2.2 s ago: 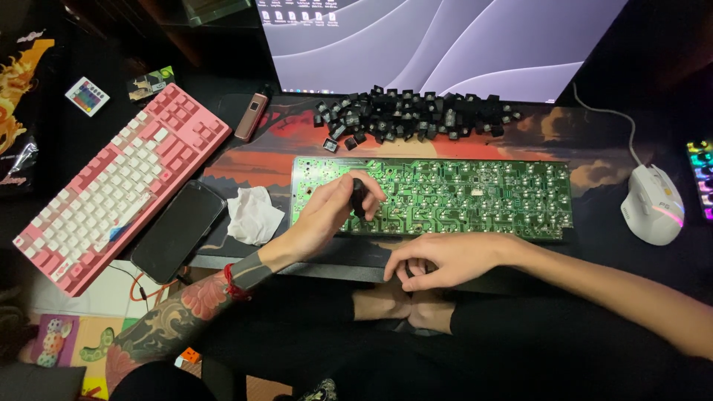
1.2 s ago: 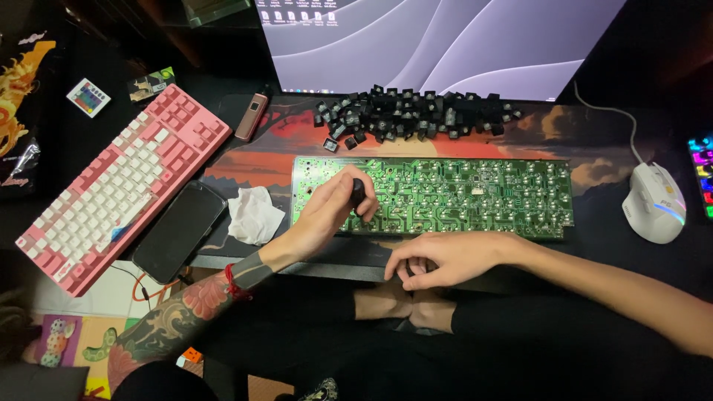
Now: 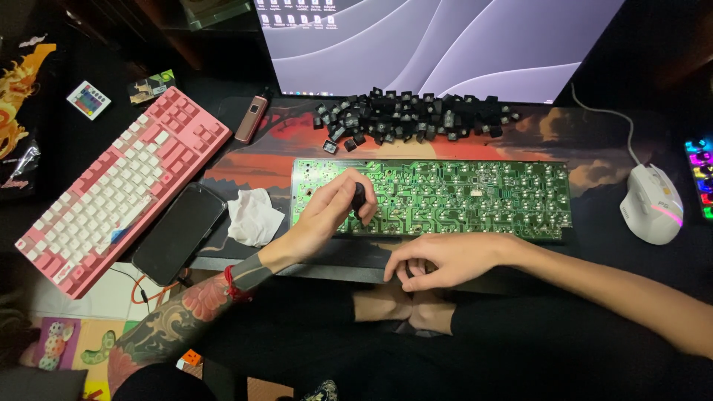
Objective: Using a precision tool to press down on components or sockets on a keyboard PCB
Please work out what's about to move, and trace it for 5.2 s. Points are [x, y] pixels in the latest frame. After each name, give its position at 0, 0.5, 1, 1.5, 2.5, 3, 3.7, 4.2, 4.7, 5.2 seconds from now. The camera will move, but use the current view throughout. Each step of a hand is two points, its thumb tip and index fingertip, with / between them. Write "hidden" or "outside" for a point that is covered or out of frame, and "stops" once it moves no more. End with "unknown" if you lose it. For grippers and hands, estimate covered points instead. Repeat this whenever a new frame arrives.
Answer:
left hand: [348, 178]/[373, 198] [350, 179]/[374, 200] [349, 180]/[370, 184] [341, 178]/[365, 193] [335, 173]/[368, 197] [345, 178]/[365, 190] [341, 175]/[365, 192] [348, 179]/[364, 181] [340, 172]/[375, 184] [339, 176]/[368, 196]

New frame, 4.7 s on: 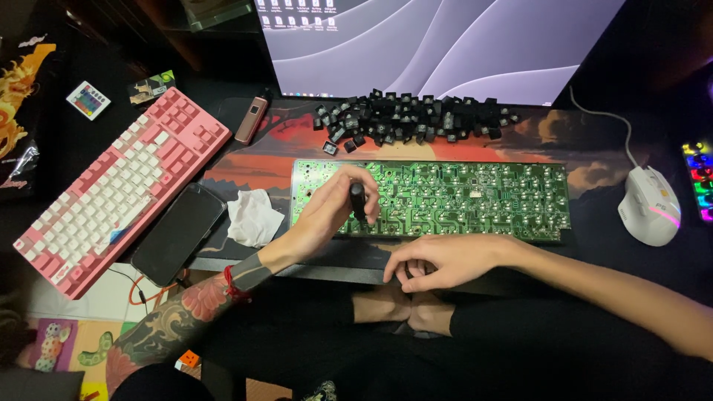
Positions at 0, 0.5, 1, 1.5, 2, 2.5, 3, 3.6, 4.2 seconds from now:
left hand: [341, 173]/[376, 185] [341, 176]/[369, 196] [347, 178]/[364, 184] [340, 174]/[367, 200] [353, 184]/[362, 180] [343, 180]/[365, 193] [342, 180]/[369, 191] [341, 175]/[370, 204] [346, 178]/[361, 187]

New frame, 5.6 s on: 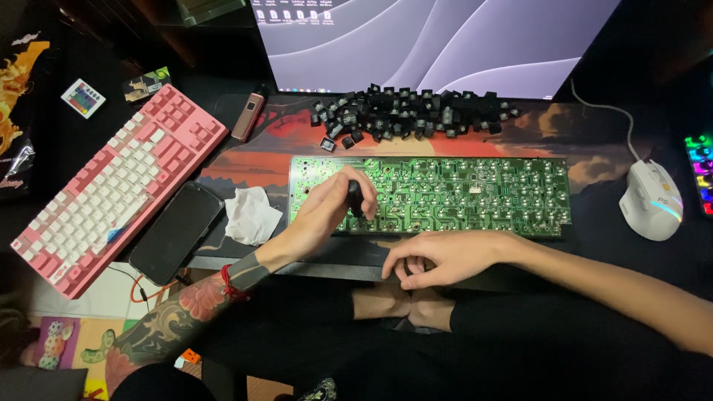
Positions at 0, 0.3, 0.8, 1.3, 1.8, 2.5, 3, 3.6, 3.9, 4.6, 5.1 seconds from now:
black precision screwdriver: [354, 197] [356, 197] [355, 198] [353, 196] [306, 184] [301, 194] [315, 210] [316, 212] [319, 212] [319, 211] [314, 208]
left hand: [340, 173]/[370, 196] [346, 178]/[360, 178] [350, 180]/[354, 175] [349, 180]/[359, 176] [294, 164]/[322, 183] [304, 167]/[307, 206] [315, 178]/[330, 197] [321, 190]/[324, 196] [316, 184]/[340, 212] [317, 183]/[337, 210] [305, 169]/[326, 173]
right hand: [410, 283]/[393, 280] [409, 283]/[393, 279] [408, 283]/[394, 280] [408, 286]/[395, 282] [409, 301]/[389, 296] [398, 303]/[387, 297] [404, 298]/[388, 293] stops

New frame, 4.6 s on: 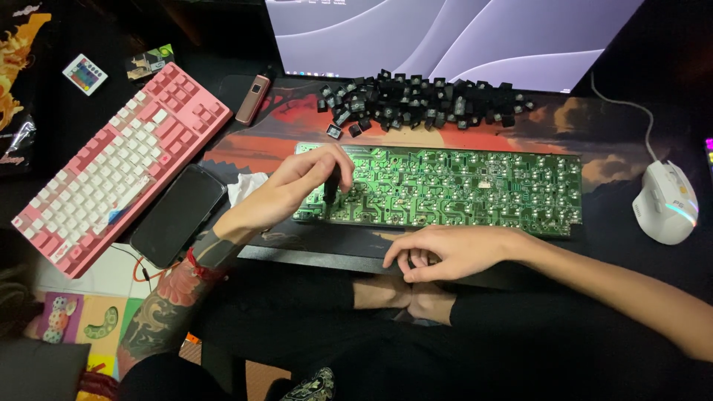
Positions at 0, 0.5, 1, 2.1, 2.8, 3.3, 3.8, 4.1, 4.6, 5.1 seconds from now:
left hand: [331, 155]/[350, 185] [319, 142]/[339, 147] [323, 144]/[344, 169] [322, 143]/[347, 172] [325, 144]/[347, 177] [336, 157]/[354, 161] [328, 147]/[348, 182] [332, 156]/[344, 153] [329, 148]/[351, 179] [337, 157]/[344, 157]

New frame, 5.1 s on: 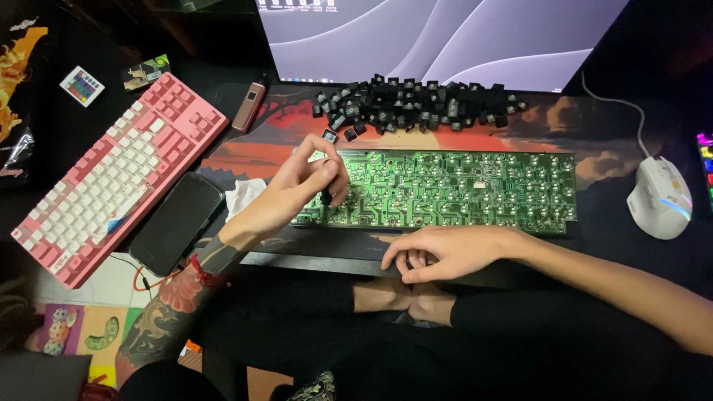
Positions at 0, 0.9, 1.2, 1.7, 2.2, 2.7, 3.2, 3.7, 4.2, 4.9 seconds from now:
left hand: [331, 162]/[338, 161] [334, 162]/[342, 167] [325, 152]/[342, 173] [328, 154]/[344, 172] [334, 160]/[347, 174] [325, 150]/[349, 182] [334, 160]/[352, 178] [336, 161]/[353, 172] [327, 152]/[335, 165] [328, 153]/[341, 180]

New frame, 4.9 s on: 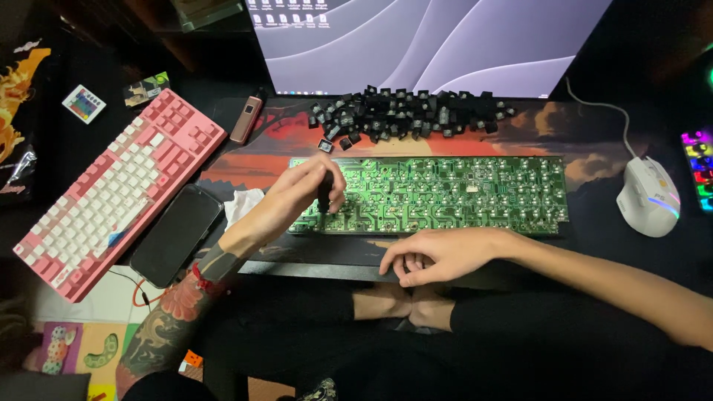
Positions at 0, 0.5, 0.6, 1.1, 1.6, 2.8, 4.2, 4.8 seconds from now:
left hand: [320, 164]/[334, 190] [326, 170]/[330, 166] [323, 166]/[324, 169] [315, 159]/[318, 168] [310, 155]/[337, 179] [328, 173]/[335, 173] [326, 169]/[334, 175] [325, 170]/[340, 200]

